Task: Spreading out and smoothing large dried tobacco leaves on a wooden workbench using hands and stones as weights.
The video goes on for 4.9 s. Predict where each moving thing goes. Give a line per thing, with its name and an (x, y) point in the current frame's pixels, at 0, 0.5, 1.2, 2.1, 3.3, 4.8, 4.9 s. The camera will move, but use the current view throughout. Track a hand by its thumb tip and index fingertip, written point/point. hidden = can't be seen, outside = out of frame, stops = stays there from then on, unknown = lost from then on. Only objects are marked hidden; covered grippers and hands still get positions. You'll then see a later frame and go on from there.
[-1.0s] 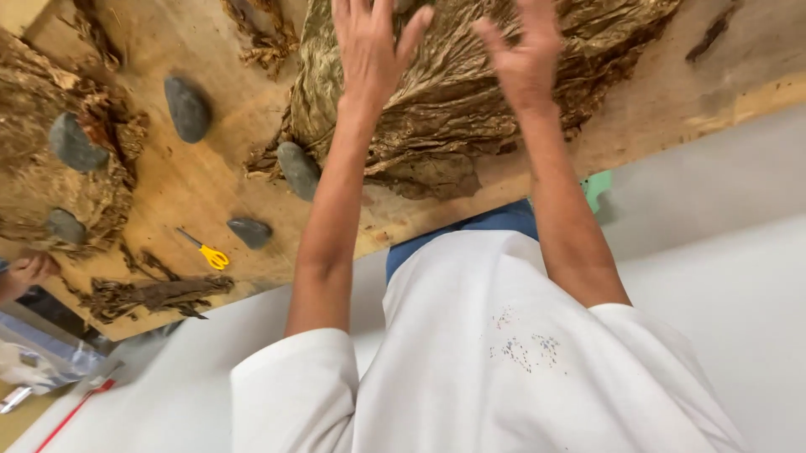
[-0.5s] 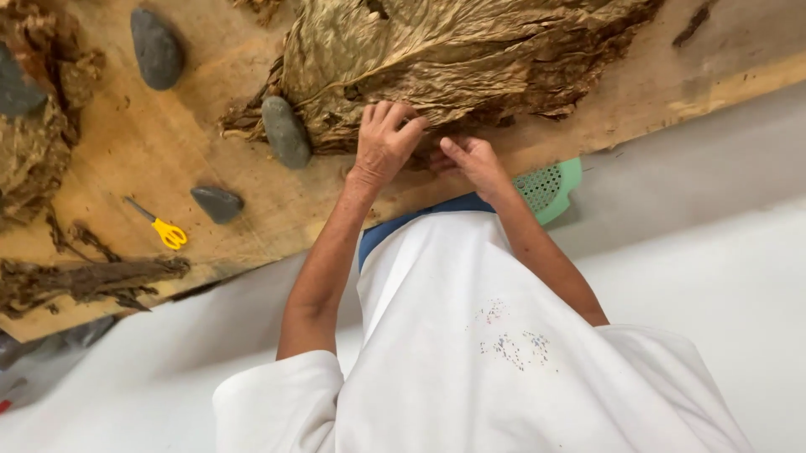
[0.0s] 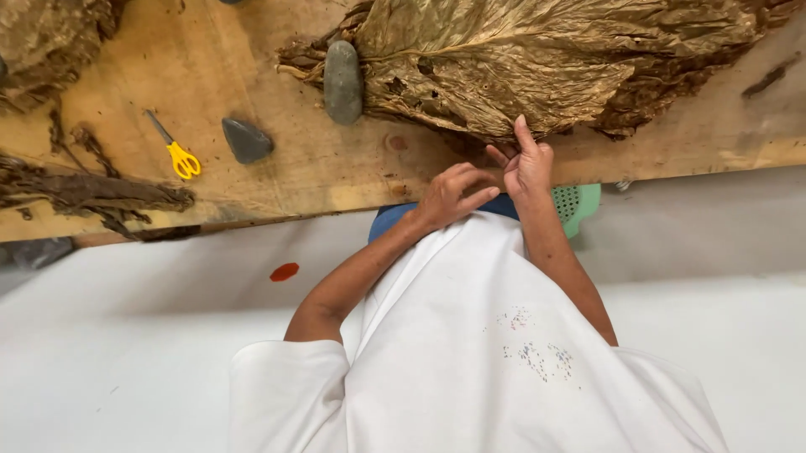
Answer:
large golden-brown dried tobacco leaf: (497, 44) (522, 33) (556, 21) (561, 37) (545, 40) (529, 39) (529, 42)
left hand: (497, 189)/(495, 179) (490, 134)/(490, 136) (487, 157)/(481, 153) (538, 144)/(535, 145) (482, 162)/(476, 185) (495, 164)/(455, 118) (493, 167)/(458, 120)
right hand: (520, 122)/(518, 136) (544, 110)/(544, 124) (570, 128)/(589, 100) (554, 159)/(548, 157) (559, 153)/(565, 73) (655, 20)/outside (689, 6)/outside

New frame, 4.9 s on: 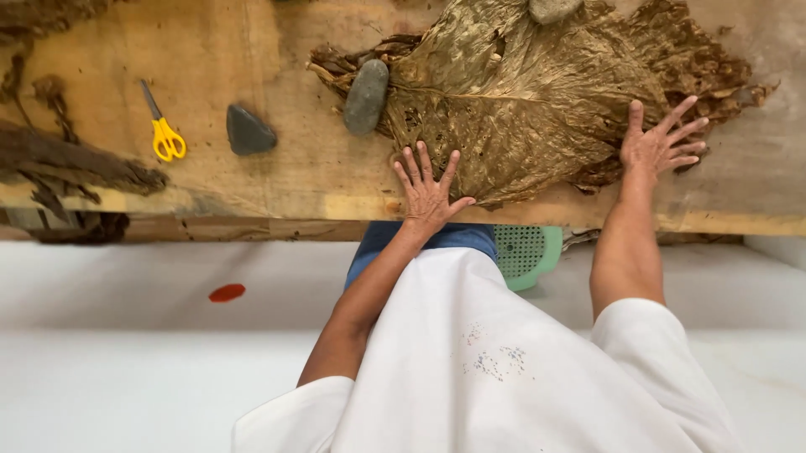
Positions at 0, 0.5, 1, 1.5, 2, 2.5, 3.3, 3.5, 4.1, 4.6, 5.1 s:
left hand: (479, 201)/(457, 152) (448, 129)/(434, 113) outside/(403, 2) (366, 74)/(364, 89) (346, 183)/(335, 158) (350, 183)/(339, 158) (351, 187)/(340, 163) (351, 183)/(341, 160) (345, 179)/(337, 157) (350, 184)/(341, 159) (478, 159)/(460, 136)
right hand: (639, 100)/(696, 98) (449, 152)/(500, 115) (456, 159)/(505, 121) (458, 153)/(507, 115) (463, 150)/(508, 111) (462, 152)/(506, 114) (466, 155)/(506, 119) (466, 151)/(508, 117) (464, 148)/(505, 111) (462, 153)/(506, 113) (529, 199)/(533, 150)

